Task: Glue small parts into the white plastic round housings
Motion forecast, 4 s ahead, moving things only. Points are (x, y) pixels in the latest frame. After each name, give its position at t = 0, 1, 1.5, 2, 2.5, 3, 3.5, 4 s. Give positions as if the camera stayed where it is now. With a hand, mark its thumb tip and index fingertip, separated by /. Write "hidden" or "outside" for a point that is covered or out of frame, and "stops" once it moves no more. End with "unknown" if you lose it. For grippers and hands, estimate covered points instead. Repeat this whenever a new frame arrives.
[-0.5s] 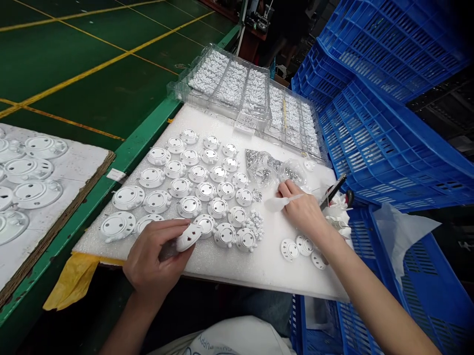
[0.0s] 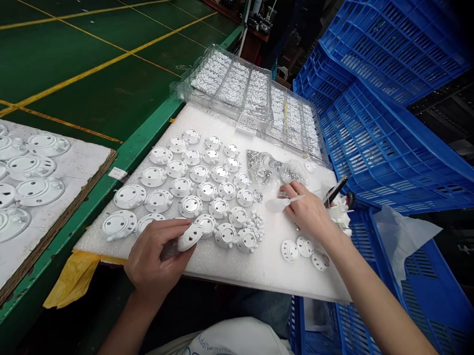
handful of small white plastic parts: hidden hidden (287, 192) (287, 196) (287, 198) stops
right hand: (284, 197)/(281, 196) (285, 186)/(282, 189) (290, 183)/(290, 185) (300, 192)/(295, 194) (300, 196)/(285, 195) (300, 216)/(297, 217) (300, 211)/(295, 211) (302, 199)/(296, 197)

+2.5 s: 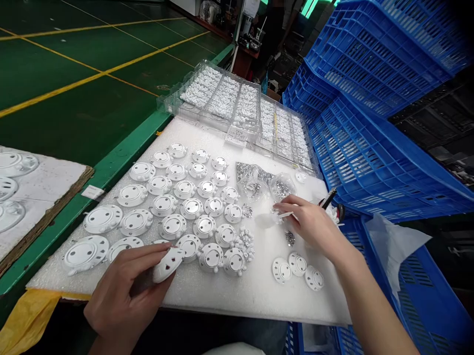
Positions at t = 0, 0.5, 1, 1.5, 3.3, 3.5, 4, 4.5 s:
handful of small white plastic parts: (278, 212) (280, 217) (281, 217) (280, 215) (283, 224) stops
right hand: (291, 210)/(276, 209) (292, 232)/(289, 233) (291, 227)/(287, 226) (293, 214)/(287, 212) (292, 218)/(283, 219) (305, 219)/(294, 212) (345, 302)/(335, 297) (334, 302)/(322, 297)

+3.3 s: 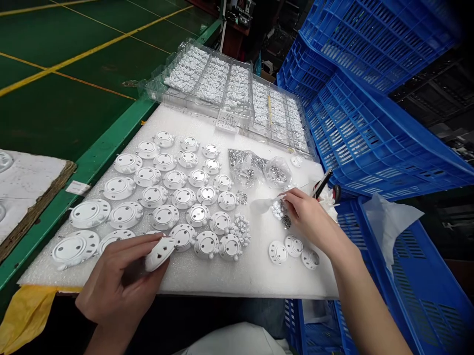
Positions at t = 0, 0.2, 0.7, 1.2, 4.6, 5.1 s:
white round plastic housing: (160, 253) (160, 253) (155, 250) (152, 248) hidden (312, 345)
left hand: (168, 243)/(159, 245) (167, 242)/(160, 243) (162, 239)/(154, 243) (157, 239)/(147, 245) unknown
right hand: (287, 202)/(278, 204) (298, 202)/(287, 196) (339, 277)/(330, 274) (329, 278)/(317, 274) unknown

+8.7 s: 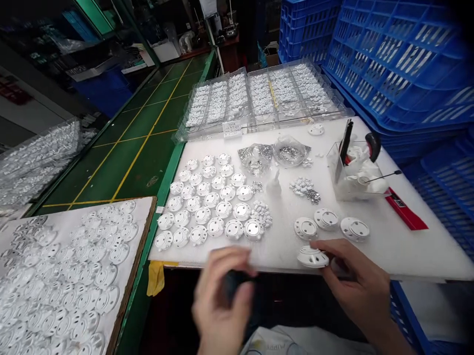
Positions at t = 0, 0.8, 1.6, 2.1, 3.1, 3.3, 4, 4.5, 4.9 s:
white round plastic housing: (313, 257) (295, 244) (287, 246) (289, 247) (291, 257) (275, 250) (277, 251) stops
left hand: (272, 282)/(263, 250) (295, 247)/(294, 239) (288, 248)/(283, 242) (292, 250)/(287, 244) (292, 254)/(288, 247) (283, 250)/(278, 243) (283, 252)/(280, 247) (285, 255)/(283, 247) (287, 254)/(283, 248)
right hand: (320, 254)/(311, 249) (304, 245)/(302, 240) (300, 246)/(297, 240) (302, 248)/(299, 240) (302, 252)/(294, 247) (314, 254)/(300, 246) (313, 199)/(314, 200) (311, 198)/(314, 197) (310, 198)/(315, 203)

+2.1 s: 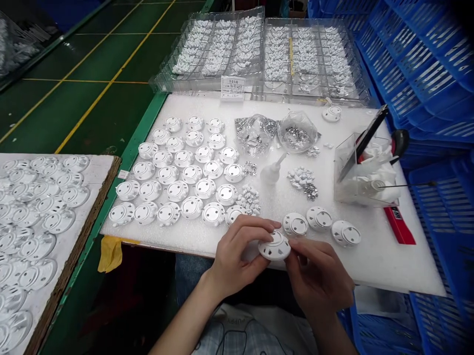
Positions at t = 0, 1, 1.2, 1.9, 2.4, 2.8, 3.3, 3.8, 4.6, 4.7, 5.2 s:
white round plastic housing: (275, 247) (275, 258) (259, 250) (261, 251) (261, 253) (262, 253) (265, 250) (268, 250) stops
tiny metal pin: hidden hidden hidden hidden hidden (304, 194) (302, 254) (296, 250) (298, 255) (297, 255) (306, 252)
left hand: (278, 252)/(275, 244) (278, 258)/(275, 247) (268, 251)/(264, 242) (268, 253)/(265, 247) (269, 258)/(269, 247) (271, 256)/(269, 248) (273, 251)/(271, 243) stops
right hand: (287, 247)/(289, 243) (286, 252)/(281, 248) (302, 258)/(290, 250) (309, 194)/(309, 195) (306, 192)/(309, 192) (310, 194)/(313, 200) (303, 251)/(305, 262) (296, 246)/(297, 255) (302, 255)/(302, 260) (301, 255)/(301, 261) (308, 248)/(309, 257)

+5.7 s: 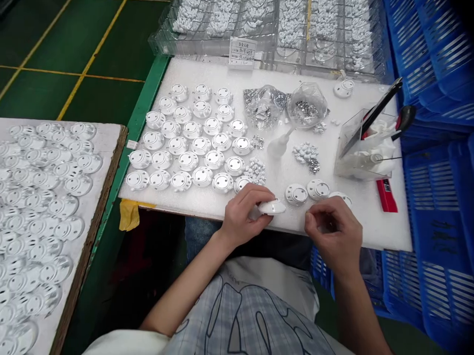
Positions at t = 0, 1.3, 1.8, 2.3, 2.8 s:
white round plastic housing: (272, 206) (290, 209) (282, 211) (285, 208) (289, 215)
left hand: (277, 206)/(276, 203) (295, 209)/(297, 208) (290, 210)/(289, 207) (290, 208)/(290, 204) (294, 212)/(289, 208)
right hand: (306, 212)/(309, 220) (321, 213)/(324, 221) (315, 215)/(319, 225) stops

